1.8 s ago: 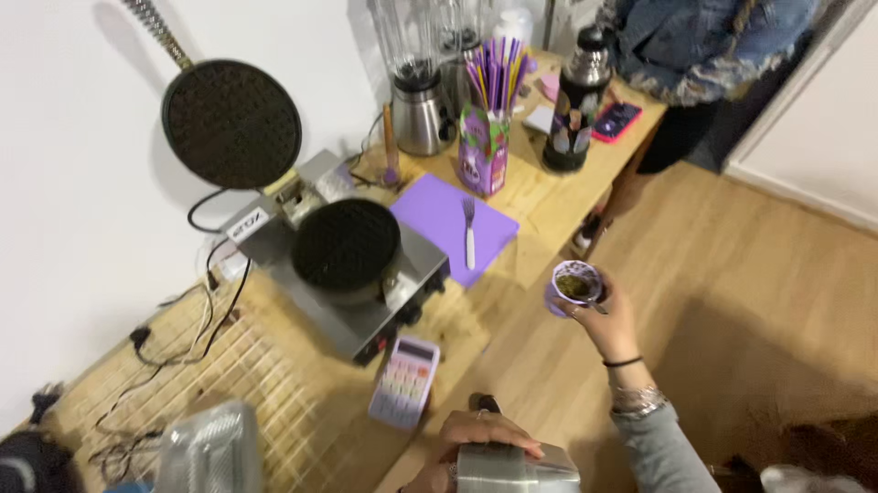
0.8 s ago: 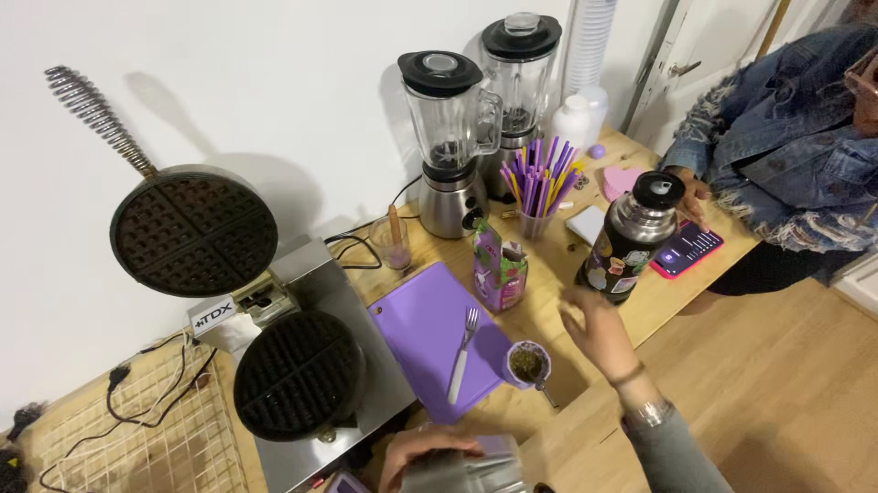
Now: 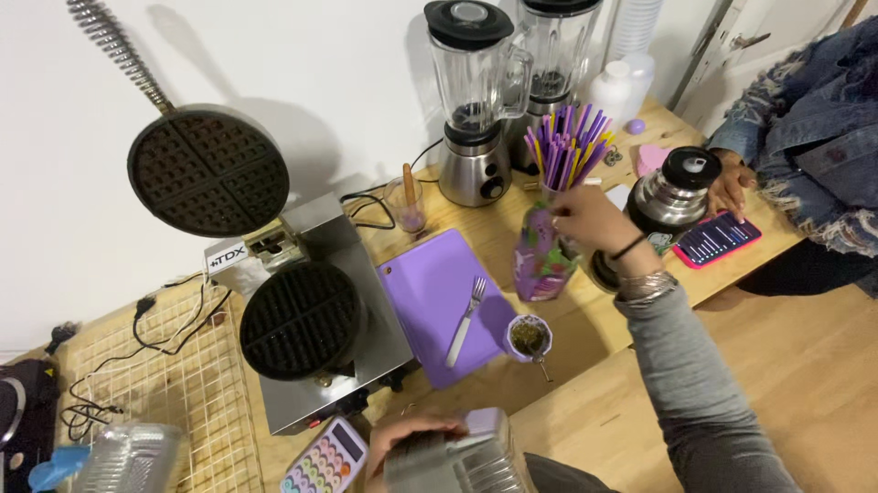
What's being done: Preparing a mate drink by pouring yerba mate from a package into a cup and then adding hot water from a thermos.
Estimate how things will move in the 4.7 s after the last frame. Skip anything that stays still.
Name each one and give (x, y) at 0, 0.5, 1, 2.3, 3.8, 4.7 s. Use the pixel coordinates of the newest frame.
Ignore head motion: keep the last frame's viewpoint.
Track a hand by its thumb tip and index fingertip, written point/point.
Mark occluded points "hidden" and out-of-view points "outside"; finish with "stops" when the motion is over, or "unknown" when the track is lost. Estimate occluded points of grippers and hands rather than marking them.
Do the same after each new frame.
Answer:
purple yerba mate package: (543, 255) (603, 311) (614, 307) (653, 358) (616, 330) (616, 329)
stack of clear plastic trays: (457, 457) (477, 452) (478, 448) (482, 462) (447, 460) (442, 459)
left hand: (391, 473)/(454, 426) (427, 441)/(478, 418) (435, 430)/(474, 413) (452, 434)/(474, 414) (418, 428)/(448, 410) (415, 426)/(444, 410)
right hand: (560, 221)/(564, 220) (633, 288)/(639, 300) (649, 276)/(638, 309) (622, 377)/(632, 361) (683, 335)/(678, 315) (686, 328)/(677, 310)

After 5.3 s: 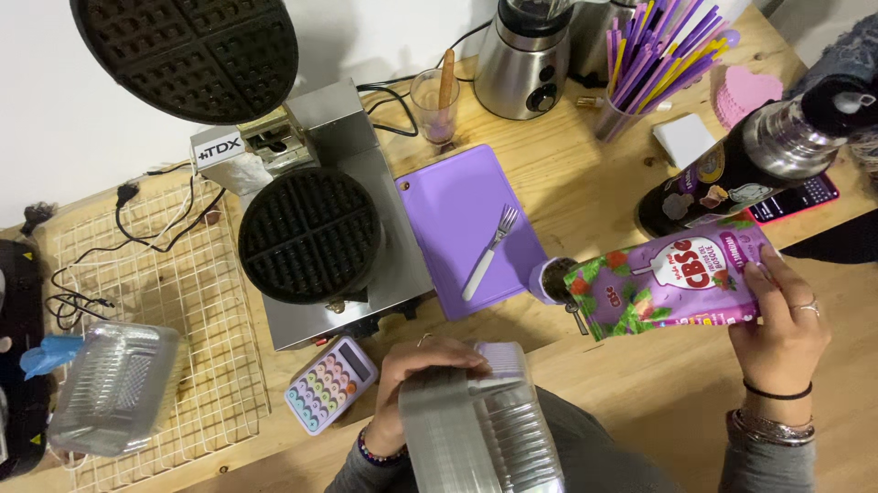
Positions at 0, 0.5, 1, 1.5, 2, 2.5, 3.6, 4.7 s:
purple mate cup with metal straw: (553, 281) (553, 281) (553, 281) (553, 281) (553, 281) (578, 283) (602, 270) (602, 270)
purple yerba mate package: (668, 279) (671, 287) (656, 289) (607, 207) (576, 174) stops
black thermos with stickers: (749, 163) (749, 163) (749, 163) (749, 163) (749, 163) (749, 163) (744, 173) (790, 324)
stack of clear plastic trays: (479, 425) (483, 428) (494, 424) (505, 431) (495, 421) (515, 417) (517, 418) (526, 394)
left hand: (449, 387)/(480, 365) (450, 388)/(483, 366) (438, 380)/(491, 362) (458, 391)/(500, 365) (435, 401)/(483, 366) (465, 383)/(508, 356) (459, 403)/(514, 361) (499, 356)/(533, 339)
right hand: (749, 298)/(748, 268) (755, 310)/(744, 278) (665, 320)/(690, 303) (584, 241)/(609, 232) (583, 276)/(592, 236) (553, 305)/(576, 262) (693, 195)/(782, 159) (769, 321)/(764, 314)

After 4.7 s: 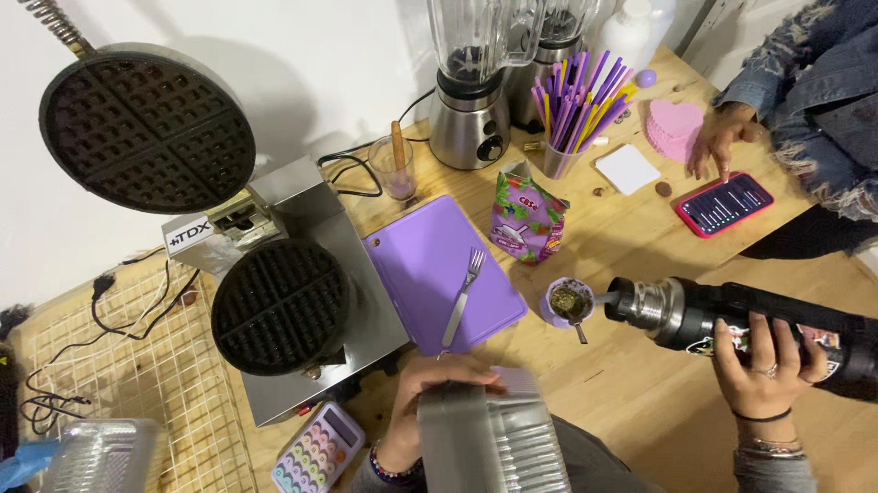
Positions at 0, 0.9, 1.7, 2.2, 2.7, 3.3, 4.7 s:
black thermos with stickers: (748, 330) (743, 305) (746, 297) (746, 296) (748, 290) (746, 288) (718, 329)
stack of clear plastic trays: (491, 438) (471, 437) (473, 426) (474, 422) (475, 423) (487, 421) (500, 425)
left hand: (459, 404)/(494, 382) (441, 408)/(480, 379) (435, 392)/(474, 373) (430, 388)/(473, 366) (443, 390)/(478, 366) (450, 389)/(484, 366) (472, 378)/(504, 366)
right hand: (729, 330)/(722, 324) (723, 315)/(710, 306) (720, 309)/(705, 299) (725, 306)/(706, 298) (723, 302)/(708, 293) (712, 300)/(697, 289) (694, 331)/(698, 306)

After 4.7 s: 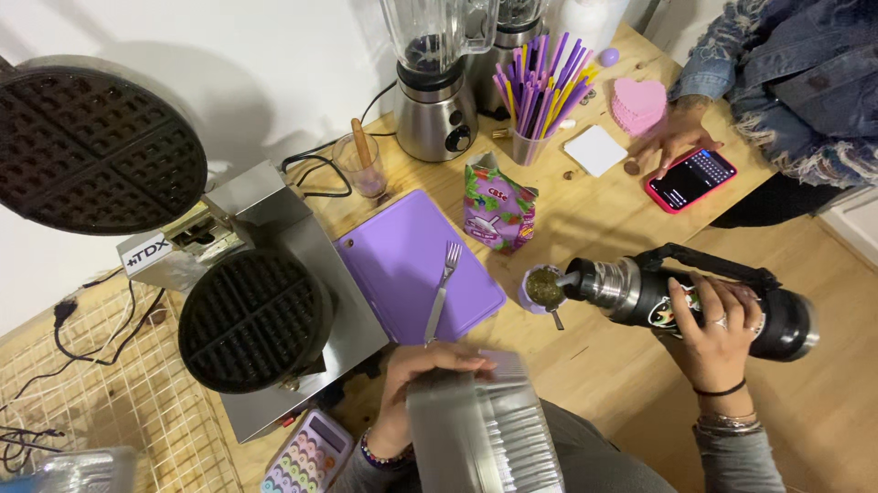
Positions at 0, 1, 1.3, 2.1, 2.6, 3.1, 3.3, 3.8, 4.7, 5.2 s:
black thermos with stickers: (693, 303) (671, 218) (635, 192) hidden hidden hidden hidden hidden hidden hidden
stack of clear plastic trays: (483, 427) (521, 444) (515, 458) outside outside outside outside outside outside outside
left hand: (450, 383)/(483, 366) (505, 423)/(527, 387) (490, 453)/(513, 414) outside outside outside outside outside outside outside
right hand: (670, 307)/(672, 283) (623, 253)/(715, 202) (636, 201)/(661, 174) unknown

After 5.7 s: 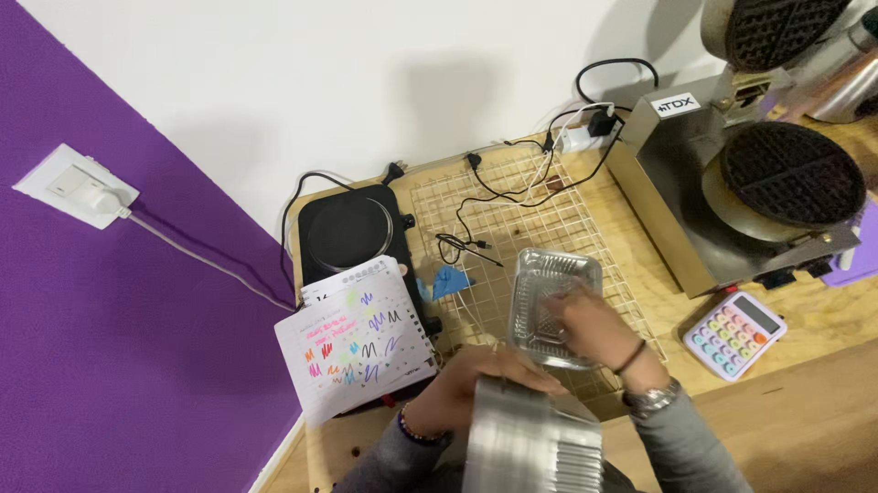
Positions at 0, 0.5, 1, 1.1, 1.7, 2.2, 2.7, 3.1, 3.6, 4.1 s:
stack of clear plastic trays: (532, 441) (546, 443) (550, 455) (550, 457) (552, 452) (553, 450) (545, 427) (463, 402) (471, 407) (484, 393)
clear plastic tray: hidden hidden hidden hidden hidden hidden hidden (673, 341) (557, 306) (554, 313)
left hand: (533, 413)/(557, 390) (544, 424)/(566, 402) (549, 433)/(562, 411) (549, 433)/(563, 412) (548, 427)/(562, 410) (552, 410)/(569, 394) (544, 396)/(555, 373) (420, 370)/(436, 334) (441, 351)/(450, 340) (477, 356)/(484, 347)
right hand: (559, 322)/(550, 323) (586, 424)/(600, 403) (586, 434)/(603, 418) (585, 432)/(605, 417) (584, 425)/(589, 412) (589, 409)/(576, 404) (605, 423)/(601, 409) (745, 377)/(765, 383) (584, 343)/(578, 335) (574, 324)/(529, 295)

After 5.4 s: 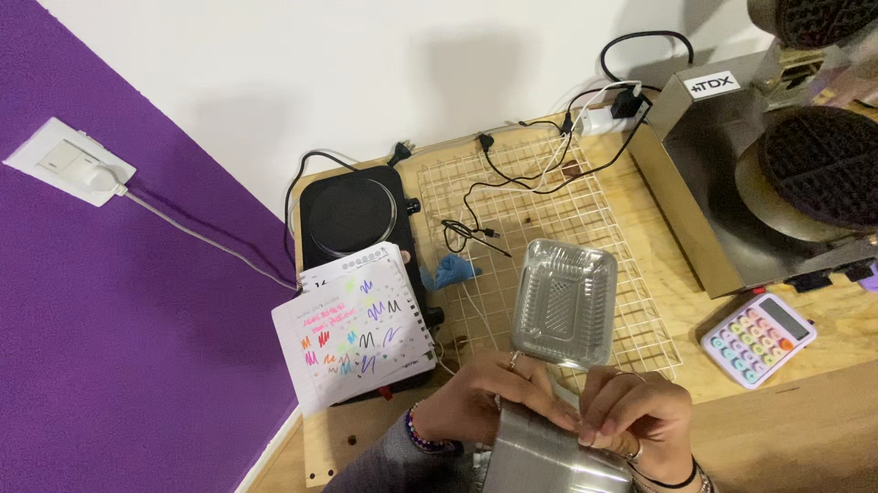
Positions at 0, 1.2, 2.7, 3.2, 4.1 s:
stack of clear plastic trays: (554, 452) (548, 439) (476, 416) (536, 412) (545, 453)
left hand: (554, 442)/(572, 423) (551, 402)/(567, 383) (462, 367)/(477, 358) (536, 393)/(557, 371) (547, 433)/(564, 408)
right hand: (596, 443)/(609, 435) (594, 414)/(579, 401) (564, 332)/(533, 282) (587, 323)/(538, 282) (588, 430)/(605, 412)

